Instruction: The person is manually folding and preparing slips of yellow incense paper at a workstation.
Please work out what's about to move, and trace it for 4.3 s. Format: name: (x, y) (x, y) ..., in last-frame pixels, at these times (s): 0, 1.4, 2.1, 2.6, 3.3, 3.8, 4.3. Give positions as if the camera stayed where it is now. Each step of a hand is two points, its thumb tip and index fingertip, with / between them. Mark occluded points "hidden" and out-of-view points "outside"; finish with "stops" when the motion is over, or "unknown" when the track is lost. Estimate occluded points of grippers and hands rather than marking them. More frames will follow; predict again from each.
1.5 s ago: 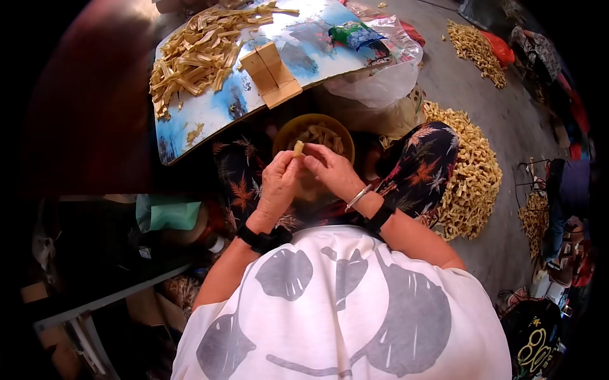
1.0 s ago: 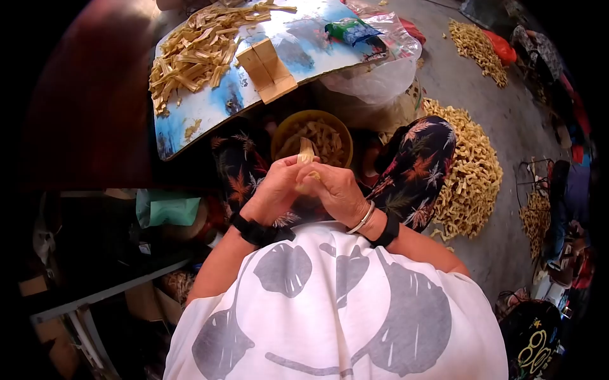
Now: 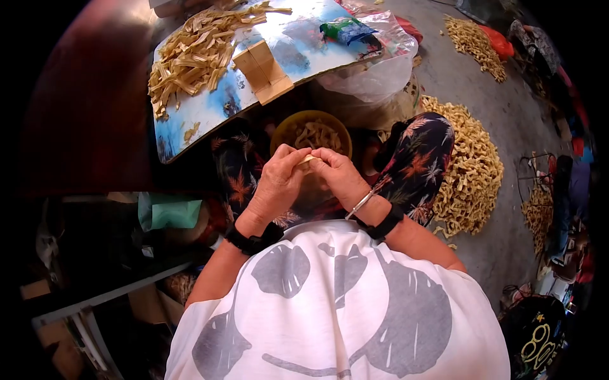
long yellow strip: (307, 160) (300, 156) (297, 163) (258, 80) (247, 52) (253, 134) (310, 157)
left hand: (300, 166)/(308, 150) (300, 164)/(302, 158) (294, 166)/(298, 167) (249, 88)/(246, 88) (240, 62)/(240, 61) (243, 103)/(251, 100) (303, 150)/(302, 149)
right hand: (310, 158)/(303, 161) (299, 146)/(304, 145) (302, 157)/(304, 156) (272, 64)/(273, 66) (263, 56)/(262, 50) (327, 100)/(331, 96) (309, 138)/(307, 136)

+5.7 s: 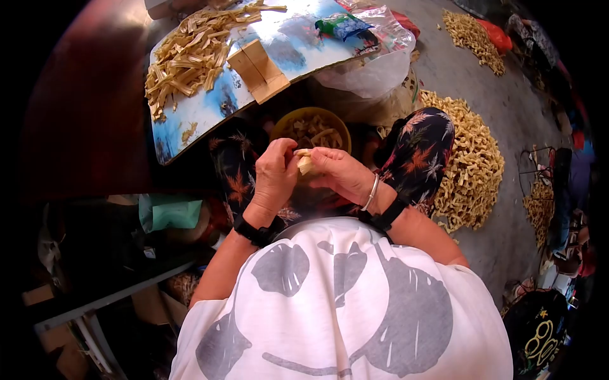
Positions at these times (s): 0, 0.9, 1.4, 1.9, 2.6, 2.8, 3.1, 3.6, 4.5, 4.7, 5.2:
wooden L-shaped cutter with blade: (259, 72) (259, 72) (259, 72) (259, 72) (259, 72) (259, 72) (259, 72) (259, 72) (266, 80) (276, 92) (289, 112)
long yellow strip: (304, 162) (289, 147) (297, 151) (302, 160) (301, 161) (302, 160) (301, 157) (245, 61) (239, 111) (253, 128) (254, 119)
short knotted yellow piece: hidden hidden hidden hidden hidden hidden hidden hidden (287, 58) (321, 95) (296, 83)
left hand: (294, 153)/(297, 141) (291, 153)/(298, 144) (300, 157)/(309, 152) (296, 158)/(297, 155) (295, 162)/(296, 161) (298, 163)/(302, 164) (293, 161)/(299, 168) (234, 71)/(232, 71) (229, 80)/(233, 78) (232, 104)/(240, 104) (235, 93)/(242, 94)
right hand: (313, 151)/(301, 158) (300, 159)/(308, 158) (300, 149)/(286, 151) (307, 146)/(297, 144) (301, 152)/(307, 147) (301, 151)/(305, 145) (304, 142)/(307, 142) (259, 48)/(262, 44) (284, 63)/(284, 61) (321, 95)/(322, 96) (296, 78)/(295, 81)

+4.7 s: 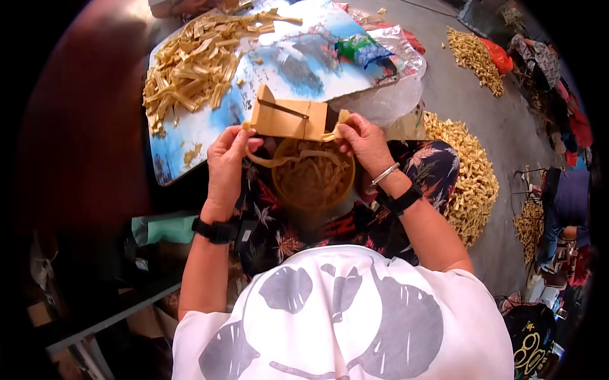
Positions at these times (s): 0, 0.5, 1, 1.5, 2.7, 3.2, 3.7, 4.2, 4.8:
wooden L-shaped cutter with blade: (288, 117) (299, 137) (307, 153) (309, 153) (285, 97) (287, 97) (276, 96) stops
long yellow strip: (266, 160) (268, 149) (307, 217) (287, 215) (286, 220) (282, 210) (296, 163) (325, 170) (344, 198)
short knotted yellow piece: (338, 126) (312, 111) hidden hidden hidden hidden hidden hidden hidden
left hand: (246, 131)/(253, 131) (248, 118)/(256, 120) (300, 228)/(299, 237) (272, 211)/(280, 218) (277, 217)/(284, 222) (277, 206)/(286, 207) (294, 169)/(304, 163) (312, 182)/(313, 167) (322, 198)/(336, 188)
right hand: (339, 127)/(338, 128) (314, 106)/(312, 108) (321, 136)/(324, 135) (317, 168)/(317, 162) (275, 115)/(255, 129) (307, 114)/(304, 126) (302, 168)/(298, 157) (339, 152)/(322, 157) (349, 191)/(347, 187)

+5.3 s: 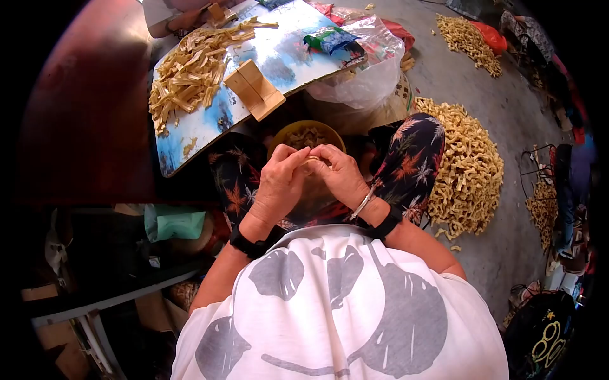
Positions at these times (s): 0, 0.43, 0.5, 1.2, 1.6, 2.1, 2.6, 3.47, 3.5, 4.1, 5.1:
long yellow strip: (311, 159) (302, 160) (301, 156) (279, 162) (292, 165) (273, 170) (239, 83) (244, 101) (245, 98) (256, 150) (247, 173)
left hand: (299, 164)/(309, 148) (296, 160)/(300, 162) (301, 163)/(304, 162) (288, 168)/(291, 158) (291, 175)/(291, 175) (267, 174)/(271, 183) (231, 90)/(229, 92) (241, 96)/(244, 90) (248, 99)/(249, 91) (257, 143)/(260, 149) (251, 178)/(252, 181)
right hand: (309, 158)/(309, 156) (308, 156)/(302, 161) (306, 158)/(302, 162) (292, 157)/(297, 150) (287, 153)/(294, 157) (280, 155)/(282, 157) (249, 67)/(254, 68) (260, 97)/(264, 103) (259, 101)/(264, 106) (266, 156)/(271, 156) (248, 167)/(253, 169)

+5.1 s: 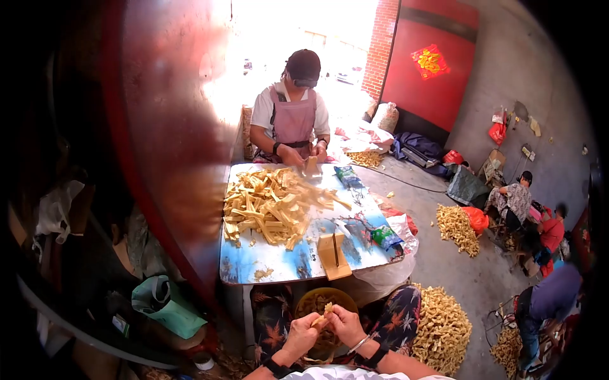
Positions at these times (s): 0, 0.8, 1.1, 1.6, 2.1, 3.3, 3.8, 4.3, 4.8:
long yellow strip: (322, 317) (342, 321) (337, 319) (347, 325) (346, 322) (347, 311) (350, 319) (347, 322) (349, 292)
left hand: (324, 321)/(320, 324) (327, 324)/(325, 332) (336, 320)/(340, 321) (338, 328)/(341, 325) (341, 323)/(351, 311) (347, 322)/(344, 309) (344, 325)/(345, 317) (343, 324)/(343, 325) (340, 296)/(339, 298)
right hand: (327, 313)/(328, 315) (344, 308)/(342, 307) (335, 344)/(336, 339) (349, 315)/(348, 317) (345, 321)/(343, 318) (350, 313)/(345, 309) (353, 309)/(351, 310) (350, 313)/(352, 313) (356, 282)/(352, 287)

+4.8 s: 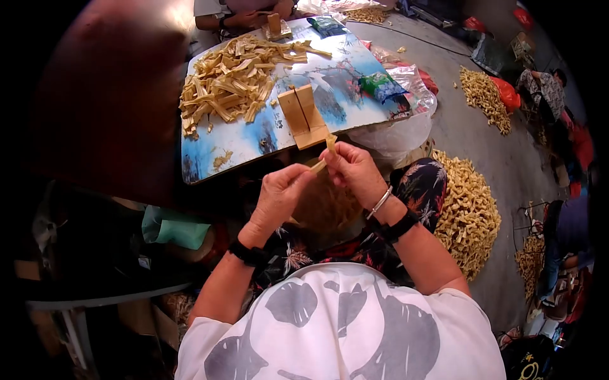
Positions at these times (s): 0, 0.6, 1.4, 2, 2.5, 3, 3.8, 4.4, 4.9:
long yellow strip: (319, 166) (290, 97) (272, 148) (291, 204) (329, 180) (321, 221) (345, 197) (344, 190) (336, 184)
left hand: (308, 173)/(309, 175) (284, 101)/(284, 104) (280, 112)/(284, 102) (275, 146)/(277, 136) (334, 188)/(322, 153) (316, 197)/(322, 203) (330, 211)/(332, 199) (341, 194)/(349, 179) (334, 194)/(333, 192)
right hand: (325, 152)/(322, 159) (313, 101)/(315, 97) (350, 162)/(346, 163) (335, 177)/(335, 172) (330, 193)/(328, 179) (325, 216)/(322, 210) (352, 191)/(349, 176) (347, 188)/(341, 184) (344, 185)/(333, 189)

